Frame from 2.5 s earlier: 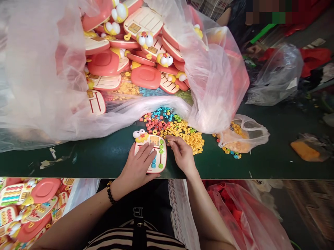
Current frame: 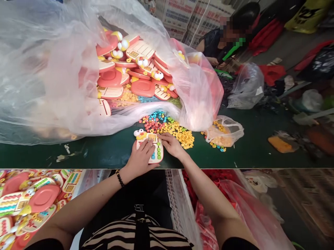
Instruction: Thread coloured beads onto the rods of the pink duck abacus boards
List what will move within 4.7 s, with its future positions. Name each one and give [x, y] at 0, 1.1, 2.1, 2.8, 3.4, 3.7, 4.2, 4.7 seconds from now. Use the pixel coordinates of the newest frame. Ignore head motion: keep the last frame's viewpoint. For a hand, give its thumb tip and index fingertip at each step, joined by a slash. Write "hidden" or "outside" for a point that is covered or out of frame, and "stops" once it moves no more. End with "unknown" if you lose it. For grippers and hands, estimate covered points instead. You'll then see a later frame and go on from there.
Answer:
pink duck abacus board: [150, 149] [152, 148] [13, 196] stops
pink duck abacus board: [104, 108] [104, 108] [104, 108] [105, 104] [146, 147] [149, 154] [143, 149] [145, 152]
left hand: [158, 163]/[156, 147] [159, 163]/[156, 146] [65, 193]/[53, 183] [116, 110]/[111, 106] [150, 167]/[158, 156] [151, 174]/[159, 164] [156, 175]/[158, 159] [153, 168]/[153, 156]
right hand: [162, 140]/[154, 136] [154, 136]/[159, 136] [157, 145]/[154, 144] [157, 149]/[153, 149] [145, 131]/[144, 132] [153, 130]/[149, 128] [161, 135]/[158, 134] [155, 145]/[150, 141]

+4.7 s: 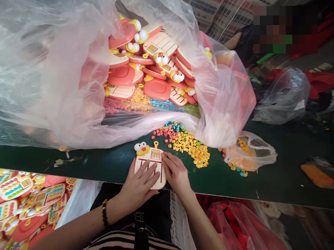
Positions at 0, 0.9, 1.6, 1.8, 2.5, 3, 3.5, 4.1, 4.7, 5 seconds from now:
left hand: [158, 190]/[159, 174] [150, 189]/[151, 172] [153, 190]/[151, 168] [154, 191]/[152, 167] [153, 189]/[153, 165] [154, 191]/[156, 167] [155, 192]/[160, 166] [149, 189]/[151, 172] [151, 191]/[148, 164] [150, 190]/[147, 162]
right hand: [163, 162]/[158, 155] [154, 152]/[148, 153] [160, 160]/[158, 151] [158, 170]/[156, 158] [171, 137]/[169, 137] [165, 159]/[159, 155] [164, 168]/[159, 158] [159, 174]/[157, 159] [166, 166]/[163, 159] [154, 161]/[150, 160]

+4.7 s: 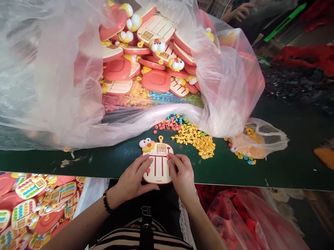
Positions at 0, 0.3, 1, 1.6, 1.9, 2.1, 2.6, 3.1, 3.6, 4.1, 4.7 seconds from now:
left hand: [157, 186]/[153, 159] [156, 184]/[152, 157] [161, 184]/[153, 154] [162, 182]/[157, 153] [160, 181]/[159, 161] [160, 181]/[159, 164] [159, 180]/[157, 168] [156, 181]/[153, 168] [162, 181]/[161, 160] [159, 178]/[160, 160] [162, 177]/[160, 159]
right hand: [171, 159]/[168, 153] [158, 155]/[155, 155] [155, 132]/[153, 130] [168, 150]/[164, 141] [167, 153]/[165, 141] [171, 147]/[166, 141] [168, 158]/[166, 147] [162, 157]/[151, 152] [173, 136]/[169, 136] [179, 124]/[174, 123] [177, 133]/[173, 133]

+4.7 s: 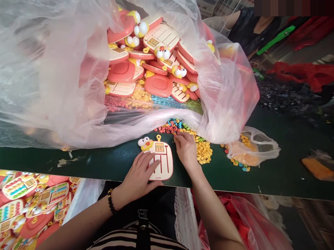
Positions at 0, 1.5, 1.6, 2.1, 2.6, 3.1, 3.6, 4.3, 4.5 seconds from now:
left hand: [161, 181]/[159, 162] [158, 179]/[155, 154] stops
right hand: [176, 138]/[172, 137] [176, 152]/[171, 149] [182, 146]/[178, 144] [175, 145]/[172, 140] [165, 154]/[164, 143] [156, 165]/[154, 150] [182, 153]/[180, 149] [164, 152]/[162, 143] [162, 159]/[163, 146]

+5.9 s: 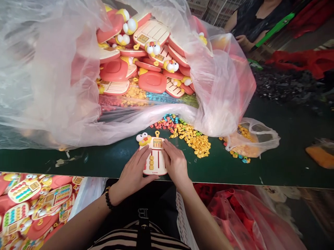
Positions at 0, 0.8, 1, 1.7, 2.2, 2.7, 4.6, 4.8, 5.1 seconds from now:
left hand: [156, 174]/[152, 148] [155, 175]/[152, 150] [157, 173]/[155, 149] [160, 174]/[154, 147] [160, 174]/[156, 152] [162, 175]/[158, 150] [166, 174]/[163, 159] stops
right hand: [163, 150]/[159, 142] [159, 154]/[153, 149] [170, 130]/[168, 124] [173, 120]/[169, 118] [163, 148]/[158, 143] [176, 135]/[170, 132] unknown

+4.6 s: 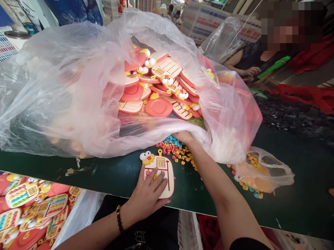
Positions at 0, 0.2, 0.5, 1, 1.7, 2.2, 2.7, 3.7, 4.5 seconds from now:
left hand: [169, 200]/[168, 182] [168, 199]/[167, 182] [169, 200]/[167, 182] [168, 200]/[167, 182] [169, 200]/[166, 172] [169, 201]/[168, 183] [166, 198]/[166, 179] stops

